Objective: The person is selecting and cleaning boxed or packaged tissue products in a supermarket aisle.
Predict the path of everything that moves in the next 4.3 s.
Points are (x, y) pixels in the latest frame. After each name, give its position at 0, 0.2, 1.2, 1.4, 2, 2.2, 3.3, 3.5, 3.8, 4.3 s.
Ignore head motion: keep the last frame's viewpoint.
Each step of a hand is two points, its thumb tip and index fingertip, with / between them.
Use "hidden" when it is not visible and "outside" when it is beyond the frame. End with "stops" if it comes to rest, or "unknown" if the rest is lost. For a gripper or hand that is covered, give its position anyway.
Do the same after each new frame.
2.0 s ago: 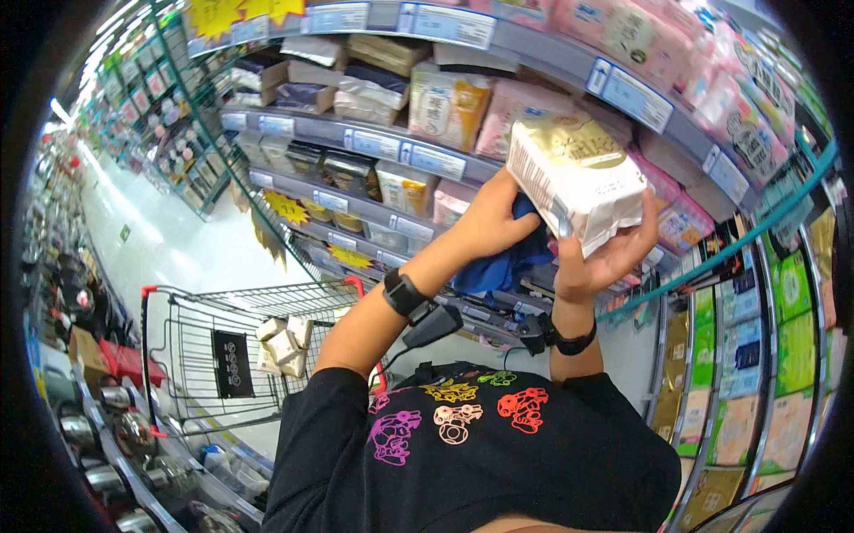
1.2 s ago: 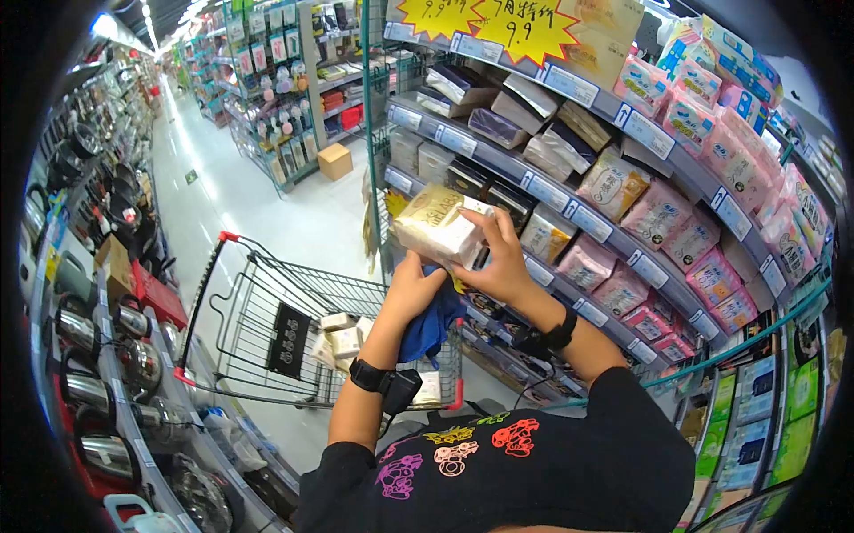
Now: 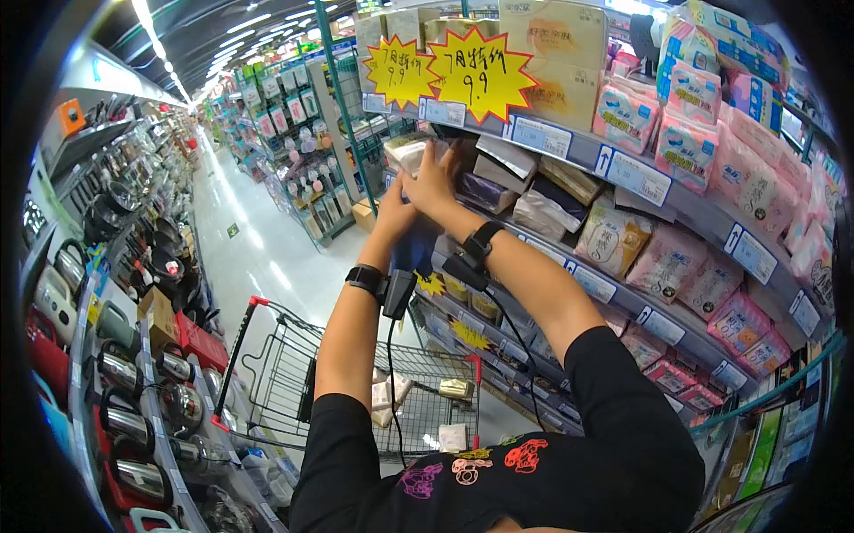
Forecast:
blue cleaning cloth: (416, 248) (418, 251) (409, 365) (440, 433) (463, 467) (462, 442) (467, 443) (452, 435) (442, 426) (471, 417)
white and gold tissue pack: (455, 389) (455, 389) (455, 389) (455, 389) (455, 389) (455, 389) (442, 420) (422, 410) (395, 401) (413, 405)
left hand: (421, 197)/(401, 169) (433, 201)/(413, 173) (387, 331)/(392, 330) (415, 410)/(426, 410) (450, 454)/(450, 466) (443, 434)/(439, 440) (444, 432)/(445, 440) (421, 426)/(423, 430) (371, 426)/(380, 424) (400, 401)/(401, 391)
right hand: (406, 169)/(435, 136) (404, 188)/(404, 162) (388, 365)/(372, 331) (424, 430)/(409, 399) (452, 456)/(457, 432) (456, 425)/(472, 407) (461, 424)/(459, 431) (446, 416)/(444, 416) (432, 408)/(428, 396) (473, 402)/(454, 389)

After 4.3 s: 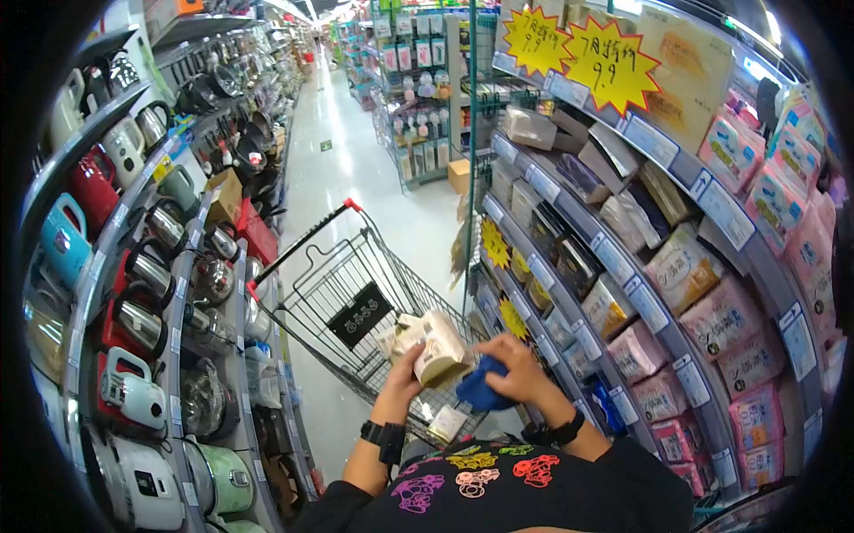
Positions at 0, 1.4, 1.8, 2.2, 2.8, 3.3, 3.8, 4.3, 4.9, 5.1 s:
blue cleaning cloth: (483, 385) (403, 342) (388, 335) (344, 325) (348, 331) (362, 326) (385, 343) (387, 305) (367, 315) (361, 318)
white and gold tissue pack: (435, 348) (313, 370) (291, 339) (287, 314) (283, 335) (274, 332) (255, 341) (296, 331) (316, 321) (311, 324)
left hand: (423, 345)/(428, 337) (354, 367)/(396, 323) (351, 344)/(385, 320) (348, 323)/(369, 316) (359, 336)/(371, 319) (364, 356)/(377, 327) (352, 376)/(373, 339) (349, 324)/(377, 322) (378, 326)/(382, 317) (363, 319)/(364, 308)
right hand: (492, 372)/(480, 351) (405, 347)/(417, 327) (380, 363)/(392, 342) (342, 371)/(318, 342) (357, 353)/(345, 319) (373, 346)/(370, 319) (386, 336)/(382, 313) (388, 325)/(396, 303) (386, 346)/(420, 310) (388, 349)/(409, 323)

